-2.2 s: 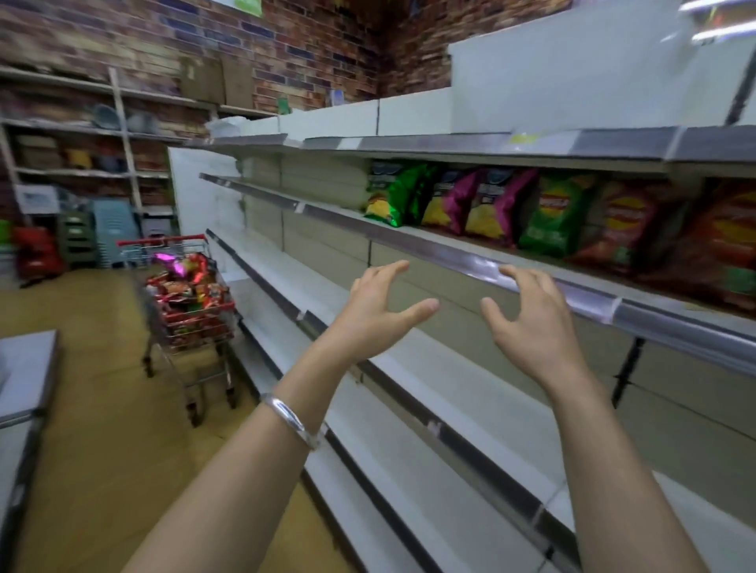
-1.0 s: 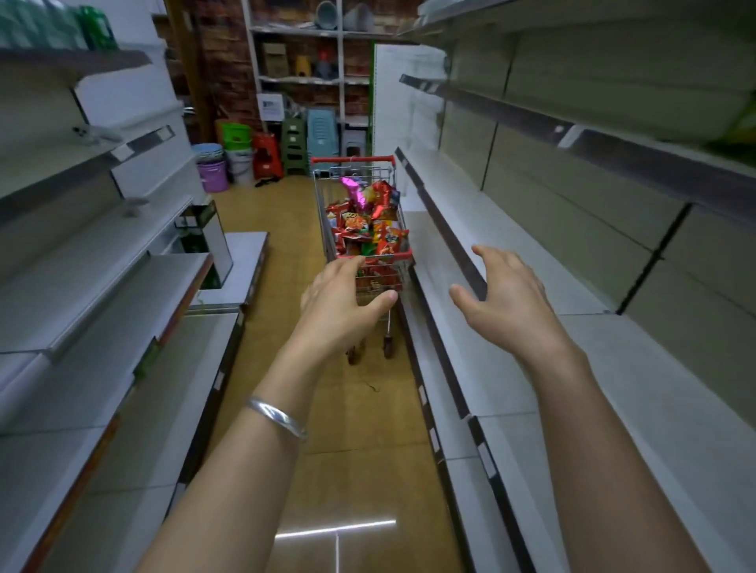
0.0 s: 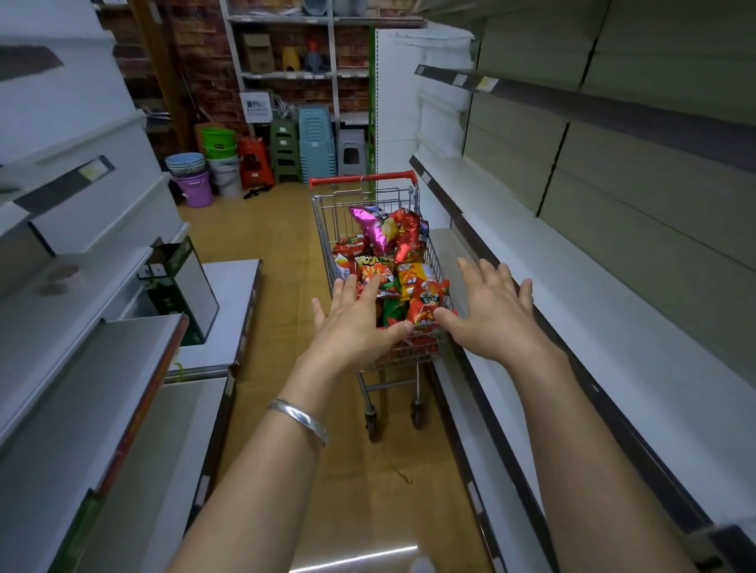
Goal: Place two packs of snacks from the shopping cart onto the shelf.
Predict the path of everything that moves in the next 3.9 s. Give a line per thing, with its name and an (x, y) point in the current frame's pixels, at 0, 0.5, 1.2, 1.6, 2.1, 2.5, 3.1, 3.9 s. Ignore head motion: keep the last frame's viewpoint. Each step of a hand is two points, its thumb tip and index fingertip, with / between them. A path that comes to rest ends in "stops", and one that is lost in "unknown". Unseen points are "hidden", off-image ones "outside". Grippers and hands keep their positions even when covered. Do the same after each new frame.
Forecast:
red tomato potato-stick bag: (426, 302) (426, 302) (426, 302) (426, 302) (421, 303) (415, 271) (388, 233) (403, 227)
orange and white kimchi potato-stick bag: (377, 276) (377, 276) (377, 276) (377, 276) (382, 289) (379, 267) (366, 254) (378, 256)
left hand: (413, 320)/(379, 268) (403, 254)/(375, 228) (373, 251)/(365, 234) (381, 266)/(361, 262) (391, 283)/(373, 296) (391, 248)/(364, 258) (380, 248)/(378, 279) (396, 227)/(397, 238)
right hand: (434, 303)/(463, 250) (424, 244)/(439, 206) (410, 246)/(417, 224) (417, 268)/(420, 259) (428, 290)/(424, 286) (414, 254)/(420, 257) (407, 216)/(402, 217) (399, 234)/(406, 228)

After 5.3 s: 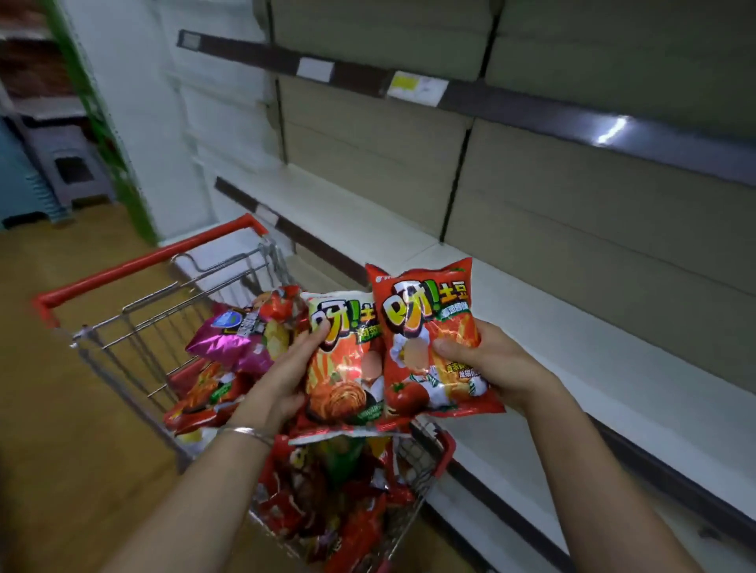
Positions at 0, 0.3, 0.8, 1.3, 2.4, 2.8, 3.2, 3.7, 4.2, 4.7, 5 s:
red tomato potato-stick bag: (431, 340) (611, 348) outside hidden hidden hidden hidden hidden hidden hidden hidden
orange and white kimchi potato-stick bag: (344, 364) (475, 359) outside hidden hidden hidden hidden hidden hidden hidden hidden
left hand: (336, 322)/(337, 323) (478, 311)/(487, 329) outside unknown
right hand: (430, 348)/(430, 333) (591, 351)/(599, 330) outside unknown

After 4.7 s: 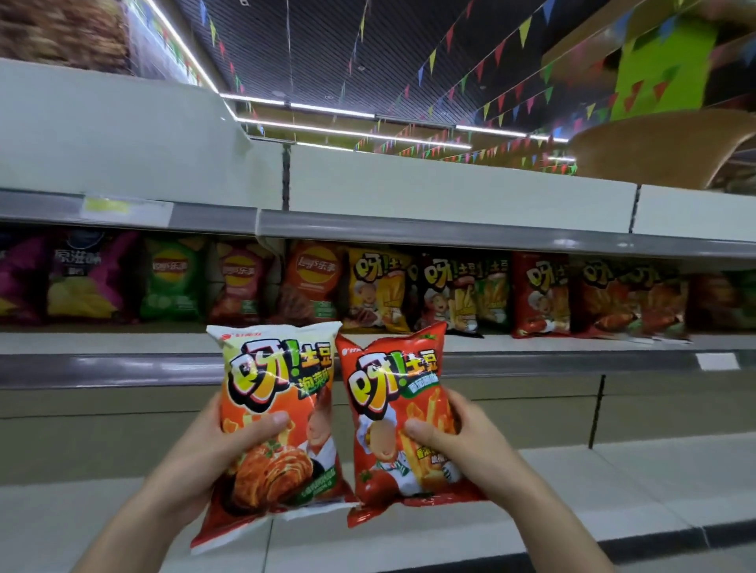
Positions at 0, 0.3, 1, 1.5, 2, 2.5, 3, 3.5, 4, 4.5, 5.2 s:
red tomato potato-stick bag: (404, 423) (450, 410) (521, 337) (578, 313) (572, 303) (559, 304) (548, 305) (539, 304) (543, 305) (546, 303) (551, 304)
orange and white kimchi potato-stick bag: (278, 428) (337, 413) (434, 331) (479, 321) (546, 333) (564, 330) (543, 334) (565, 328) (574, 330) (582, 337) (586, 338)
left hand: (290, 452)/(286, 381) (359, 441)/(336, 366) (453, 339)/(422, 308) (506, 325)/(461, 302) (583, 335)/(519, 315) (610, 329)/(527, 307) (590, 343)/(508, 316) (611, 338)/(530, 311) (618, 332)/(540, 308) (627, 339)/(545, 313) (633, 339)/(549, 315)
right hand: (403, 425)/(415, 392) (455, 413)/(456, 383) (538, 327)/(523, 320) (592, 302)/(573, 314) (586, 294)/(582, 298) (572, 297)/(562, 299) (559, 298)/(558, 301) (547, 303)/(550, 305) (551, 304)/(555, 301) (557, 310)/(561, 295) (562, 310)/(562, 303)

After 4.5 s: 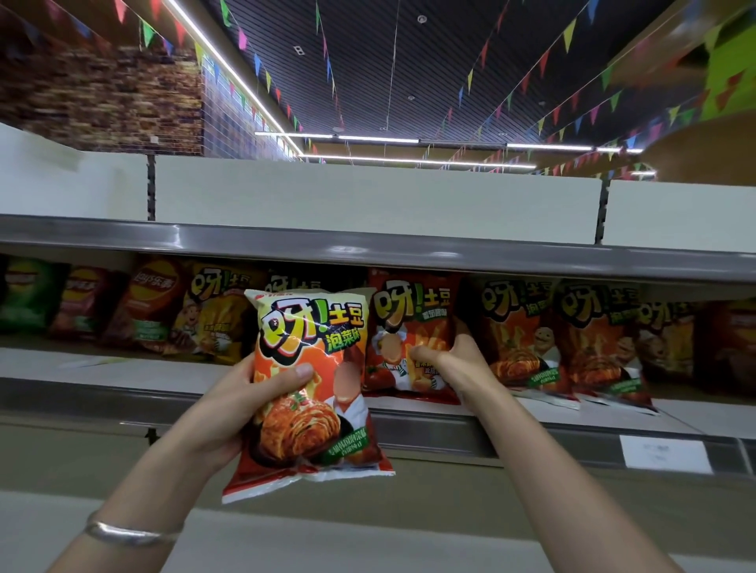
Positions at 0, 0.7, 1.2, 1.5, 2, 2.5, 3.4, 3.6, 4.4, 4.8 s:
orange and white kimchi potato-stick bag: (311, 390) (323, 392) (344, 393) (358, 399) (375, 402) (516, 356) (537, 362) (530, 349) (522, 344) (514, 342)
left hand: (315, 402)/(317, 350) (331, 402)/(327, 353) (354, 407)/(347, 353) (372, 415)/(361, 358) (389, 399)/(374, 366) (421, 334)/(394, 322) (525, 407)/(479, 309) (508, 390)/(478, 305) (505, 392)/(473, 321) (497, 397)/(461, 314)
right hand: (403, 347)/(431, 327) (404, 347)/(434, 337) (425, 352)/(452, 311) (382, 389)/(410, 331) (375, 425)/(421, 337) (514, 367)/(541, 317) (535, 375)/(532, 354) (519, 354)/(529, 337) (516, 360)/(546, 337) (530, 369)/(585, 324)

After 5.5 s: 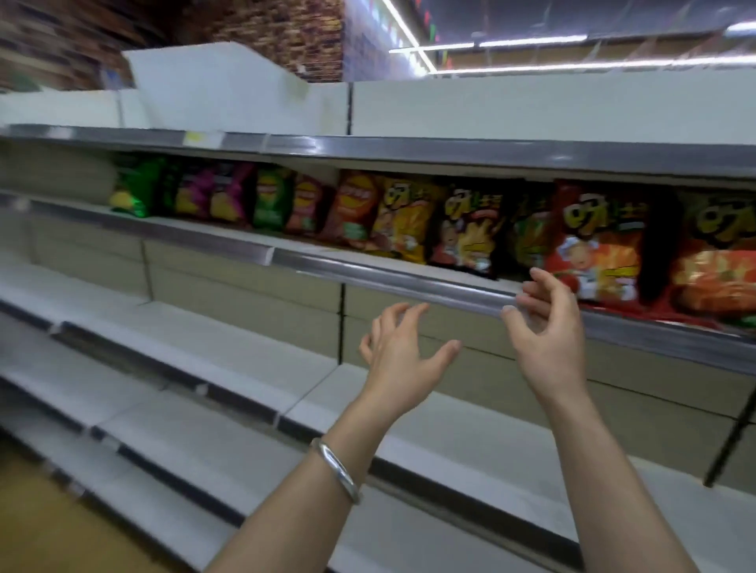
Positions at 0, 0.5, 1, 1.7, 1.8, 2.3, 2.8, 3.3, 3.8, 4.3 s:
left hand: (457, 336)/(429, 299) (119, 380)/(100, 346) outside outside outside outside outside outside outside outside
right hand: (506, 303)/(527, 267) (201, 351)/(240, 308) outside/(11, 330) outside outside outside outside outside outside outside

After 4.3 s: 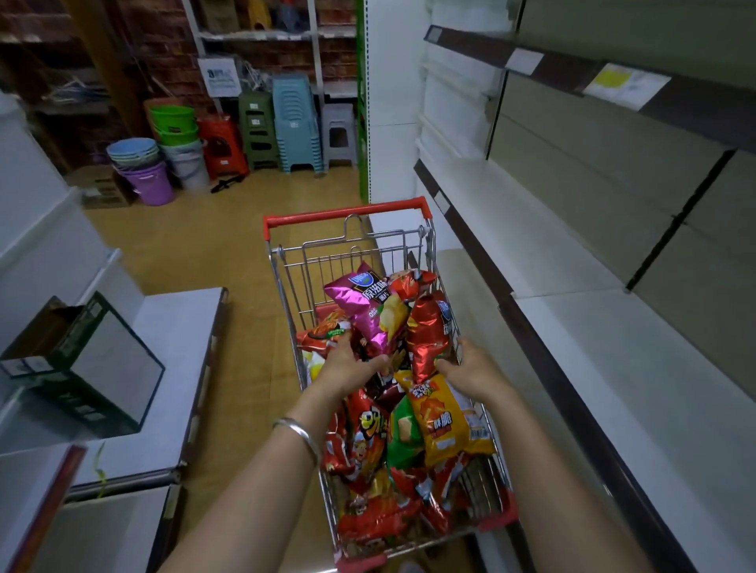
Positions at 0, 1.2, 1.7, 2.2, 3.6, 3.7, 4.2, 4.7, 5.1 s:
pink Copico chip bag: (369, 307) (370, 309) (364, 319) (342, 314) outside outside hidden hidden hidden
left hand: (387, 357)/(347, 332) (382, 299)/(368, 303) (374, 315)/(348, 311) (340, 309)/(339, 310) outside outside unknown
right hand: (435, 362)/(445, 348) (416, 326)/(442, 313) (404, 312)/(441, 297) (446, 297)/(449, 297) unknown

